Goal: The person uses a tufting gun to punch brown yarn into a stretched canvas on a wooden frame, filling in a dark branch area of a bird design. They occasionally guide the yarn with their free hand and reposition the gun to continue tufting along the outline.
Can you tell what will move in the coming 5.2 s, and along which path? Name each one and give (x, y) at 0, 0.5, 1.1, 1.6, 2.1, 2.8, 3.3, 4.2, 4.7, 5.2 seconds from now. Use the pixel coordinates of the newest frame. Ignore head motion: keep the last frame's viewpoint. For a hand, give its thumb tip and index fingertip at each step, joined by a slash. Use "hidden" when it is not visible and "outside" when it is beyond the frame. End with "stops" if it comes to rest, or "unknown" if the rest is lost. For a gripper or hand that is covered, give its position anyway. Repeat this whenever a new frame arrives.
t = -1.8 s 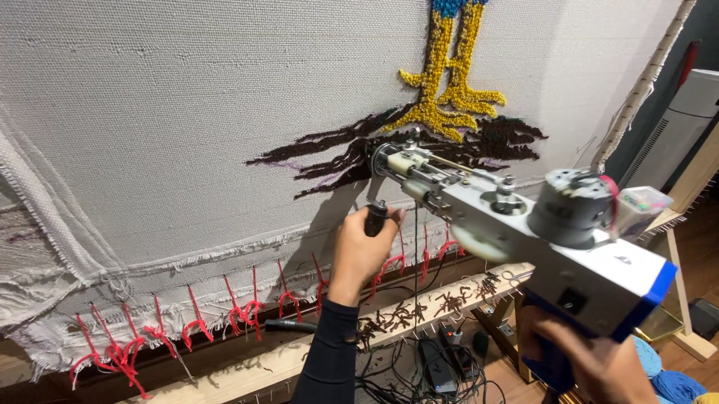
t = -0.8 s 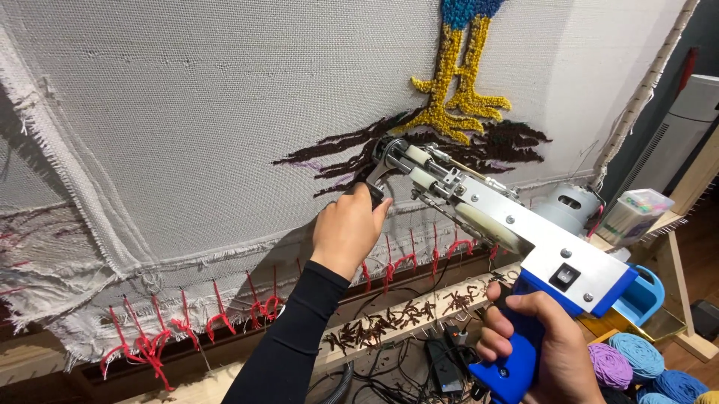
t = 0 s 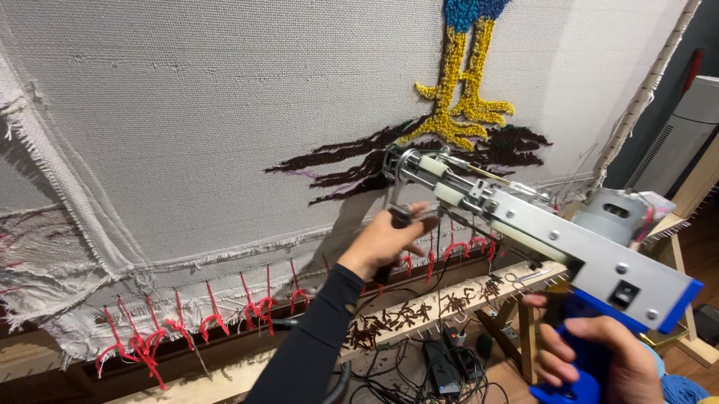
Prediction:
silver and blue tufting gun: (556, 239) (619, 251) (614, 254) (606, 248) (597, 246) (589, 241) (545, 233) (554, 231) (547, 220) (583, 232)
left hand: (422, 224)/(424, 207) (475, 228)/(478, 232) (388, 160)/(405, 162) (436, 224)/(451, 206) (471, 235)/(472, 236) (464, 239)/(466, 241) (431, 215)/(417, 216) (438, 207)/(428, 205) (416, 208)/(409, 208) (448, 214)/(444, 192)
right hand: (581, 324)/(535, 302) (645, 352)/(597, 317) (636, 353)/(606, 358) (633, 349)/(603, 339) (630, 344)/(596, 323) (621, 332)/(585, 306) (552, 308)/(541, 302) (563, 316)/(539, 291) (553, 304)/(520, 289) (616, 330)/(555, 298)

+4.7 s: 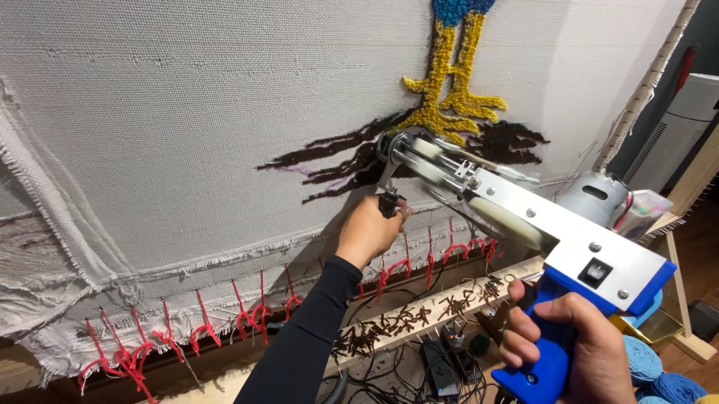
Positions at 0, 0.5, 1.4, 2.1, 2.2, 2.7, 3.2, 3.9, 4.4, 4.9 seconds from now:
silver and blue tufting gun: (539, 222) (575, 235) (634, 252) (622, 252) (618, 250) (591, 239) (570, 230) (528, 221) (568, 236) (652, 252)
left hand: (409, 210)/(403, 211) (441, 217)/(437, 195) (403, 159)/(412, 173) (430, 217)/(431, 230) (461, 228)/(452, 226) (462, 231)/(471, 234) (454, 224)/(458, 226) (412, 205)/(413, 206) (446, 217)/(445, 201) (492, 233)/(501, 231)
right hand: (545, 308)/(513, 292) (608, 333)/(547, 301) (672, 371)/(637, 374) (661, 364)/(624, 362) (655, 360)/(614, 338) (635, 341)/(590, 308) (611, 327)/(587, 300) (541, 304)/(523, 286) (598, 338)/(565, 310) (697, 345)/(625, 312)

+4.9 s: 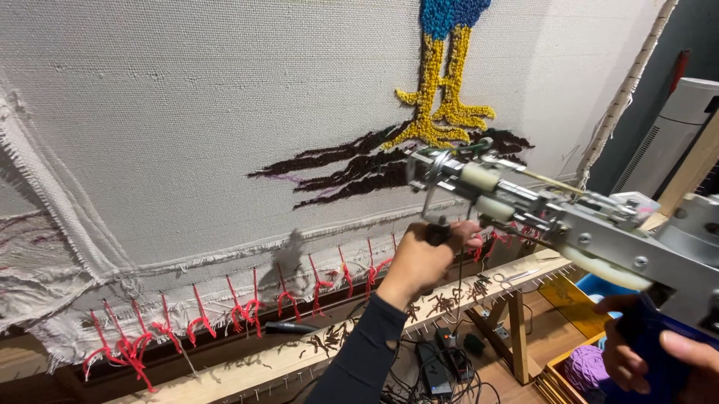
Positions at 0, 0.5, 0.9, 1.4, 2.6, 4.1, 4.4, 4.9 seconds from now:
silver and blue tufting gun: (618, 247) (457, 239) (424, 234) (458, 250) (305, 211) (512, 243) (528, 241) (531, 244)
left hand: (469, 231)/(478, 228) (366, 258)/(376, 263) (349, 260)/(356, 258) (356, 264)/(367, 266) (229, 262)/(243, 261) (388, 267)/(386, 245) (407, 260)/(416, 252) (413, 258)/(420, 259)
right hand: (662, 335)/(599, 305) (490, 152)/(488, 140) (372, 164)/(388, 169) (495, 208)/(486, 203) outside (555, 290)/(519, 298) (571, 291)/(535, 296) (576, 291)/(542, 300)

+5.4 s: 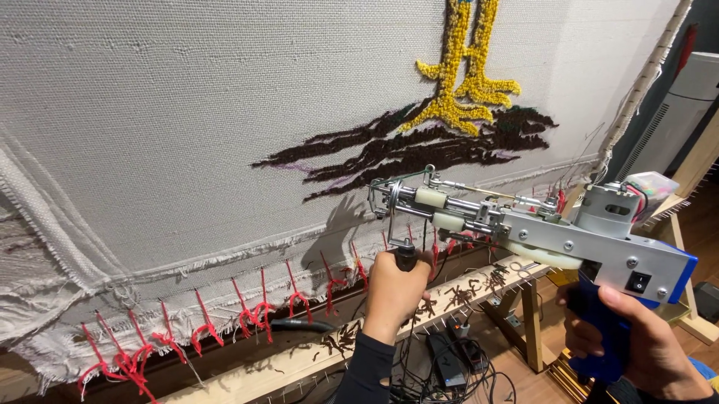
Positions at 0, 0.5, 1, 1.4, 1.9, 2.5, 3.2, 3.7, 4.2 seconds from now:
silver and blue tufting gun: (556, 239) (556, 235) (546, 239) (505, 242) (504, 240) (508, 242) (505, 220) (502, 188) (506, 180)
left hand: (426, 260)/(427, 269) (428, 244)/(424, 255) (417, 235)/(409, 242) (369, 232)/(370, 249) (362, 228)/(361, 245) (361, 230)/(362, 246) (361, 231)/(368, 249) (359, 225)/(365, 249) (353, 221)/(362, 248)
right hand: (605, 290)/(560, 300) (605, 288)/(566, 299) (575, 299)/(569, 310) (530, 316)/(534, 292) (515, 320)/(517, 291) (526, 317)/(533, 288) (566, 277)/(553, 240) unknown

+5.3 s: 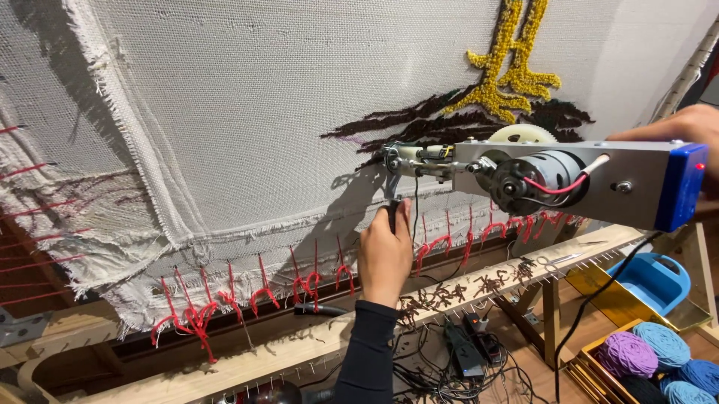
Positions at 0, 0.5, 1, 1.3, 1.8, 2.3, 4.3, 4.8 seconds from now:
silver and blue tufting gun: (545, 177) (542, 184) (538, 192) (529, 190) (530, 186) (530, 185) (532, 187) (605, 213)
left hand: (401, 203)/(402, 226) (396, 205)/(396, 224) (394, 208)/(394, 224) (391, 208)/(390, 228) (390, 208)/(389, 228) (390, 206)/(387, 228) (391, 212)/(389, 236) (469, 246)/(461, 247)

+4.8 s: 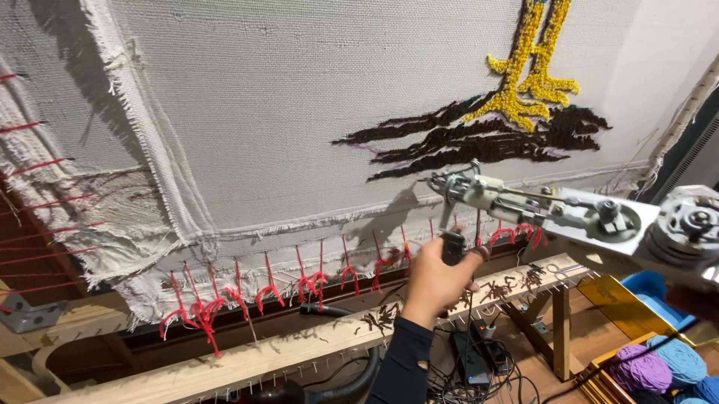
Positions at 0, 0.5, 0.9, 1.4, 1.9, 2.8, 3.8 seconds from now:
silver and blue tufting gun: (624, 224) (646, 222) (670, 214) (714, 225) (701, 243) (685, 243) (632, 230)
left hand: (477, 252)/(469, 253) (523, 232)/(510, 222) (511, 216)/(497, 215) (433, 167)/(421, 167) (497, 208)/(480, 203) (530, 233)/(531, 237) (502, 209)/(483, 205)

